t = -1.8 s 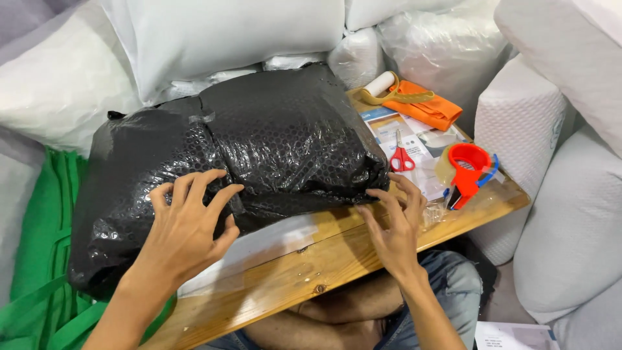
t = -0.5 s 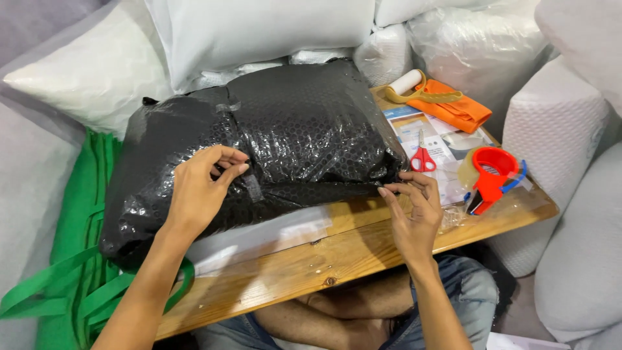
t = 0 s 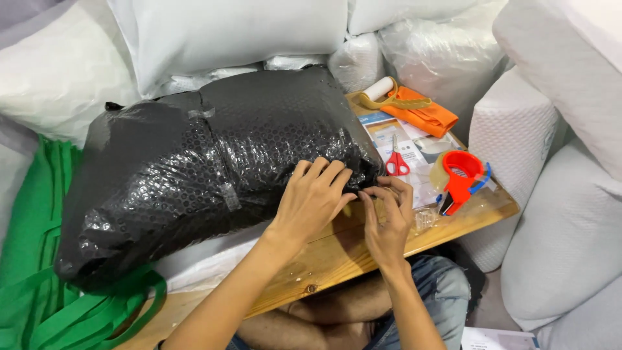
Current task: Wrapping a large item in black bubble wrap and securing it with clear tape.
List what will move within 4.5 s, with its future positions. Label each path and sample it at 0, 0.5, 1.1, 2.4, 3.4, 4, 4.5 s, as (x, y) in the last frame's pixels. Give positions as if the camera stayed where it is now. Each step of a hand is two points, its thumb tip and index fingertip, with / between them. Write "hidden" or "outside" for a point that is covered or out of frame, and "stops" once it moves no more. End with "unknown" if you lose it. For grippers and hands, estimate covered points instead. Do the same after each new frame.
black bubble-wrapped package: (216, 167) (219, 169) (238, 154) (211, 170) (206, 173) stops
short strip of clear tape: hidden hidden (501, 196) (378, 193) (341, 186) (343, 188) (345, 183)
left hand: (351, 191)/(349, 172) (352, 182)/(347, 181) (344, 185)/(353, 181) (325, 185)/(341, 172) (333, 186)/(325, 175) (321, 179)/(327, 178) (324, 177)/(322, 177)
right hand: (362, 190)/(364, 188) (361, 186)/(366, 187) (514, 186)/(516, 192) (381, 207)/(384, 201) (348, 188)/(352, 187) (352, 191)/(353, 189) (357, 187)/(359, 184)

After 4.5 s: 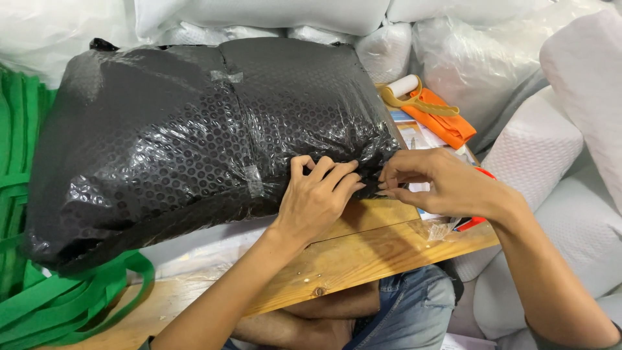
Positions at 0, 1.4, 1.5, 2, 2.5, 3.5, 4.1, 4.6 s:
short strip of clear tape: (379, 187) (368, 178) (369, 177) (368, 177) (368, 174) (363, 172) (365, 174) (367, 178)
left hand: (360, 176)/(355, 176) (348, 178)/(357, 174) (347, 178)/(357, 175) (345, 178)/(356, 174) (345, 177)/(354, 174) (346, 175)/(356, 168) (349, 179)/(358, 172) (351, 187)/(365, 176)
right hand: (393, 193)/(395, 190) (380, 176)/(377, 180) (379, 176)/(377, 180) (374, 173)/(378, 174) (372, 174)/(376, 164) (365, 170)/(392, 136) (366, 164)/(401, 123) (383, 169)/(425, 146)

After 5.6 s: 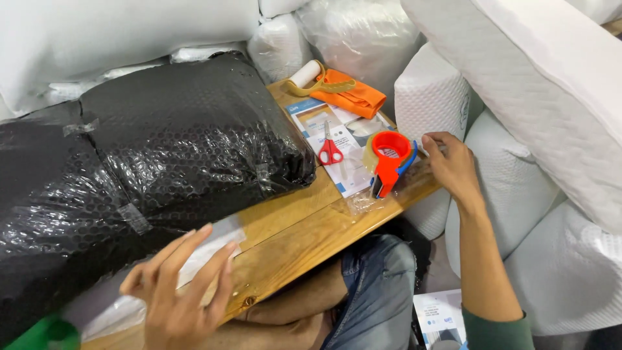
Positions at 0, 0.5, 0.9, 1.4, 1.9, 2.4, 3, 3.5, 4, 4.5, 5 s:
red and blue tape dispenser: (389, 160) (389, 160) (382, 163) (380, 165) (375, 163) stops
left hand: (228, 262)/(231, 249) (210, 336)/(211, 329) (232, 327)/(234, 329) (233, 328)/(230, 328) (232, 326)/(231, 328) (230, 330)/(229, 329) (231, 329)/(228, 331) (232, 328)/(230, 331) (232, 330)/(230, 331) (231, 329)/(230, 329) (357, 252)/(357, 233)
right hand: (426, 143)/(425, 141) (415, 138)/(406, 144) (417, 173)/(413, 158) (408, 179)/(412, 163) (408, 176)/(413, 166) (401, 173)/(404, 169) (398, 171)/(403, 169) (401, 169)/(404, 169) (399, 169)/(407, 163) (401, 157)/(401, 153) (413, 155)/(403, 156)

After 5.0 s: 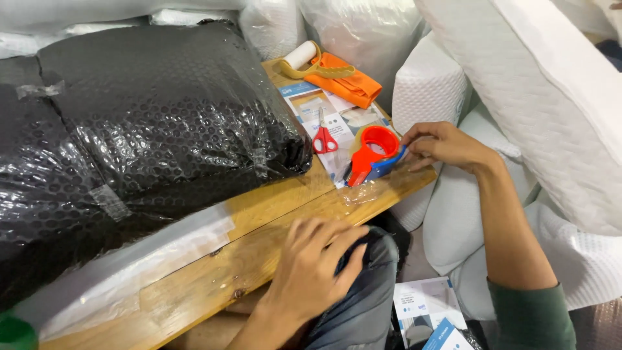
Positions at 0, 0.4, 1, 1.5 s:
left hand: (357, 247)/(360, 228) (396, 179)/(385, 139) (388, 172)/(384, 157) (389, 171)/(386, 157)
right hand: (415, 148)/(404, 148) (402, 149)/(403, 154) (408, 149)/(408, 148) (419, 159)/(420, 154)

